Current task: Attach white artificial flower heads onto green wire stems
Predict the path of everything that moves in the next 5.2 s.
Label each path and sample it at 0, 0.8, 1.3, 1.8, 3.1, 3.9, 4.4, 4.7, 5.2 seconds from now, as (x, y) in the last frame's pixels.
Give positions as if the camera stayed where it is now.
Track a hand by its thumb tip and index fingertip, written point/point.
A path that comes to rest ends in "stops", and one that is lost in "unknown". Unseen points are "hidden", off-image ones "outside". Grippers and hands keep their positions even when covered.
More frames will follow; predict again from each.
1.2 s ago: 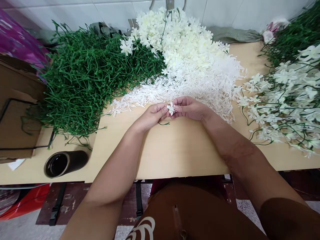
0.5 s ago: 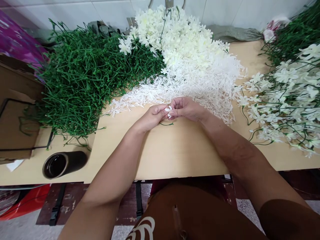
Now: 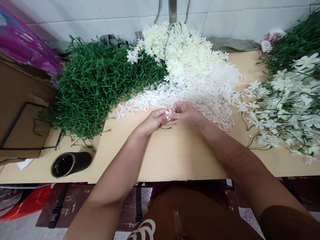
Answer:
forked green wire stem: (162, 128) (175, 134) stops
white artificial flower head: (169, 115) (189, 125) (191, 128) stops
left hand: (174, 114)/(166, 120) (178, 123)/(175, 127) (176, 117)/(175, 123) (176, 116)/(176, 123) (165, 99)/(158, 102) (166, 105)/(164, 108) (163, 102)/(156, 96) (163, 104)/(157, 100) (167, 103)/(159, 101)
right hand: (167, 121)/(173, 113) (188, 106)/(194, 107) (169, 85)/(169, 85) (166, 81)/(164, 83) (162, 98)/(166, 99) (162, 103)/(163, 102) (165, 99)/(159, 99) (164, 102)/(164, 103) (167, 103)/(165, 106)

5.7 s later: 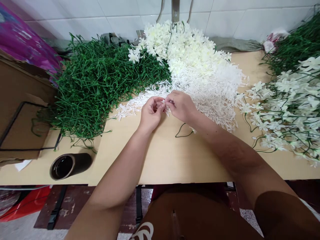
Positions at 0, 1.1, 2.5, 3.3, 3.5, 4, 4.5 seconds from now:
forked green wire stem: (178, 135) (178, 135) (172, 129) (173, 129) (171, 128) (172, 131) (173, 130)
white artificial flower head: (194, 131) (194, 131) (181, 128) (181, 128) (176, 124) (185, 129) (185, 128)
white artificial flower head: (165, 102) (163, 102) (186, 117) (185, 116) (185, 117) stops
left hand: (170, 102)/(163, 100) (166, 100)/(161, 103) (184, 120)/(181, 126) (186, 122)/(178, 128) (184, 119)/(173, 127) (185, 116)/(174, 125) (186, 117)/(173, 124)
right hand: (169, 102)/(166, 106) (164, 102)/(165, 103) (186, 118)/(189, 116) (185, 119)/(189, 118) (184, 119)/(188, 118) (182, 119)/(186, 118) (181, 123)/(185, 118)

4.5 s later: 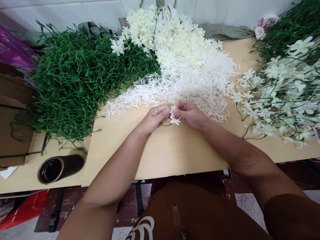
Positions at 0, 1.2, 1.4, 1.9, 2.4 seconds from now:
right hand: (171, 115)/(176, 111) (170, 111)/(173, 110) (170, 112)/(173, 111) (174, 109)/(175, 110) (175, 111)/(177, 109)

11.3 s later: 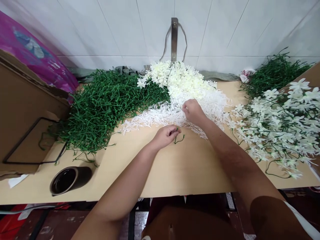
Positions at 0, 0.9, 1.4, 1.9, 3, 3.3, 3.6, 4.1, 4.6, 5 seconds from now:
forked green wire stem: (177, 142) (173, 144) (168, 140) stops
white artificial flower head: hidden hidden (174, 103) (173, 122) (171, 121) (172, 122) stops
left hand: (178, 133)/(176, 137) (176, 135)/(180, 137) (175, 131)/(178, 132) (175, 124)/(169, 122) (173, 122)/(166, 122) (176, 124)/(168, 123) stops
right hand: (184, 108)/(182, 111) (171, 95)/(171, 92) (175, 102)/(176, 105) (172, 125)/(176, 127) (175, 122)/(175, 124) (175, 122)/(175, 122) (175, 123)/(174, 123) stops

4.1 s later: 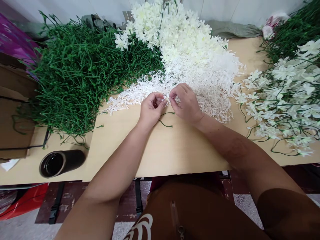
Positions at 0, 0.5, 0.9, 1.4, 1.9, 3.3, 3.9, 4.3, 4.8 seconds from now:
left hand: (173, 100)/(163, 99) (174, 100)/(164, 99) (173, 100)/(165, 99) (169, 97)/(164, 96) (171, 99)/(165, 100) (168, 95)/(159, 100) stops
right hand: (169, 97)/(170, 99) (167, 99)/(166, 101) (167, 98)/(169, 100) (166, 98)/(174, 95) (162, 101)/(171, 97) (161, 106)/(166, 105) (158, 107)/(167, 105) (162, 105)/(167, 106) (160, 103)/(168, 107)

